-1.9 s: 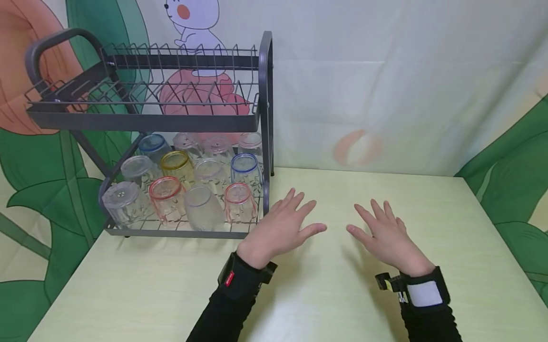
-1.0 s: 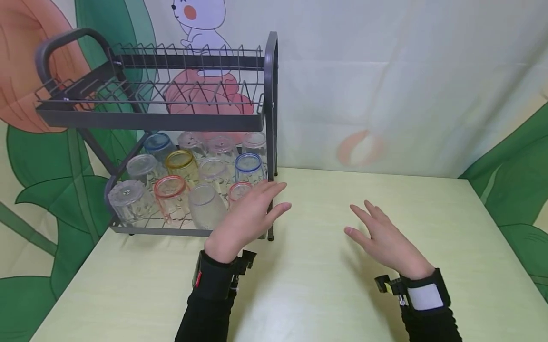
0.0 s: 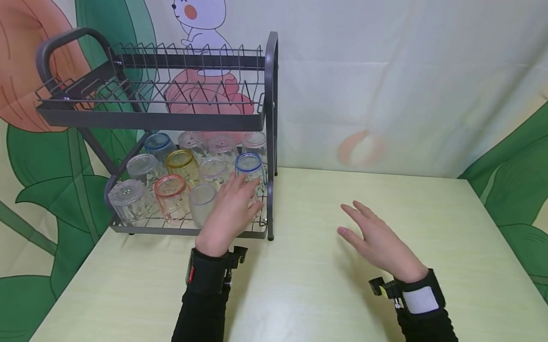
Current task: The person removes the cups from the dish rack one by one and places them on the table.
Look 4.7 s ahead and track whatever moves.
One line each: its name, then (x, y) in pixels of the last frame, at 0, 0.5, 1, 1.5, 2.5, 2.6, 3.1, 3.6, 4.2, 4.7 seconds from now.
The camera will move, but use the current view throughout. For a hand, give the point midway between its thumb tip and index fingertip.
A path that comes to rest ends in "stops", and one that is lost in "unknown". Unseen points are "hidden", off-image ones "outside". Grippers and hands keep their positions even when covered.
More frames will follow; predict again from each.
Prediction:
small pink glass cup: hidden hidden hidden (245, 203) (251, 208) (251, 208) (250, 209) (251, 205) (262, 202) (273, 200)
left hand: (257, 190) (257, 191) (256, 194) (257, 196) (252, 193) (251, 194) (246, 192) (248, 189) (252, 184) (260, 183)

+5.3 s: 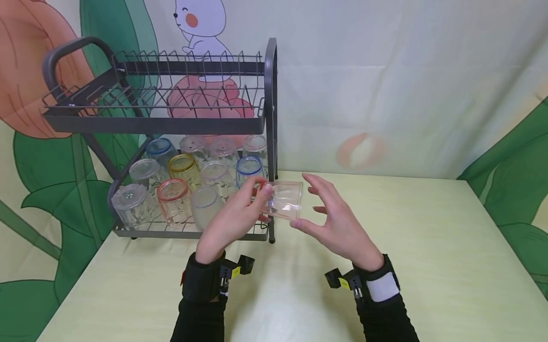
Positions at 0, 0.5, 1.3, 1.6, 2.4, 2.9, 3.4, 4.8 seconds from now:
small pink glass cup: (282, 199) (286, 201) (289, 200) (290, 201) (300, 196) (314, 192) hidden (325, 200)
left hand: (266, 183) (270, 184) (274, 186) (274, 185) (271, 192) (253, 192) (228, 190) (221, 192)
right hand: (288, 195) (288, 197) (289, 197) (291, 198) (301, 192) (313, 187) unknown

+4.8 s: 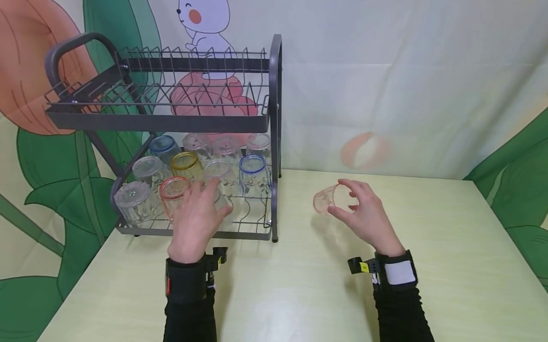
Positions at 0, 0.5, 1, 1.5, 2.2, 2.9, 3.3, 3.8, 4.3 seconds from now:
small pink glass cup: (329, 199) (330, 199) (327, 190) (318, 179) (311, 177) (322, 182) stops
right hand: (321, 192) (319, 191) (313, 183) (304, 174) (298, 170) (308, 174) stops

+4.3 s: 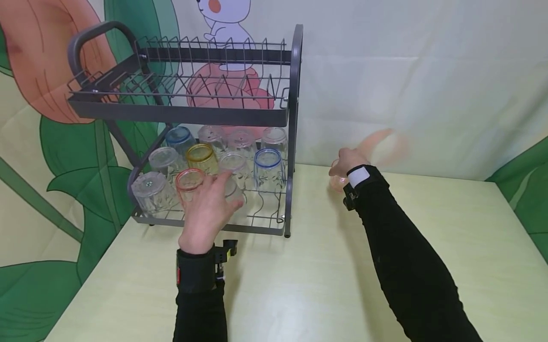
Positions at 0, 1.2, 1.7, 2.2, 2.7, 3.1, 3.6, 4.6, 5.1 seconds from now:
frosted textured glass cup: (233, 197) (233, 198) (232, 198) (234, 197) (235, 197) (241, 194) (255, 193) (281, 192) (293, 190)
left hand: (235, 185) (235, 182) (234, 181) (234, 180) (235, 178) (236, 178) (244, 175) (261, 173) (270, 172)
right hand: (323, 168) (321, 160) (327, 171) (338, 176) (345, 185) (340, 185) (334, 185) (308, 193) (309, 192)

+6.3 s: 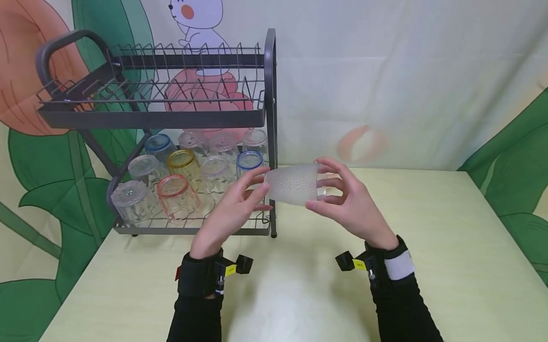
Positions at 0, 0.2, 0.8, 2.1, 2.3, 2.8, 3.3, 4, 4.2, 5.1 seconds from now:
frosted textured glass cup: (292, 184) (300, 184) (321, 188) (355, 181) (360, 180) (357, 175) (355, 175) (350, 174) (351, 175) (359, 177)
left hand: (264, 176) (261, 179) (238, 181) (191, 187) stops
right hand: (302, 181) (306, 180) (320, 180) (338, 174) (341, 171) (338, 164) (335, 164) (333, 165) (333, 165) (330, 156)

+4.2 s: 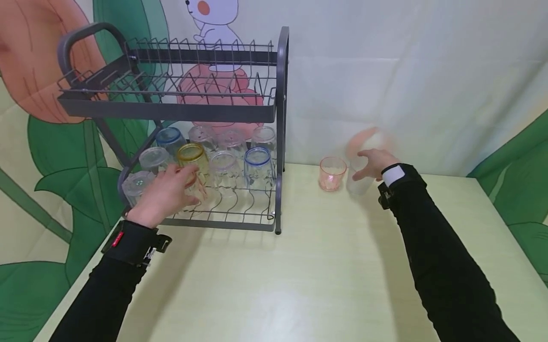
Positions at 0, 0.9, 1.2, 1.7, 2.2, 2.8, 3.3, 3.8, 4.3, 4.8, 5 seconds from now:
tall pink glass cup: (192, 190) (191, 190) (192, 190) (195, 187) (210, 187) (240, 187) (258, 187) (267, 189) (272, 191) (272, 195) (275, 196)
left hand: (202, 184) (200, 181) (199, 178) (196, 174) (206, 174) (230, 178) (244, 182) (253, 186) (258, 188) stops
right hand: (340, 166) (338, 158) (341, 145) (329, 159) (323, 168) (306, 176) (290, 181) (284, 185) (284, 186) stops

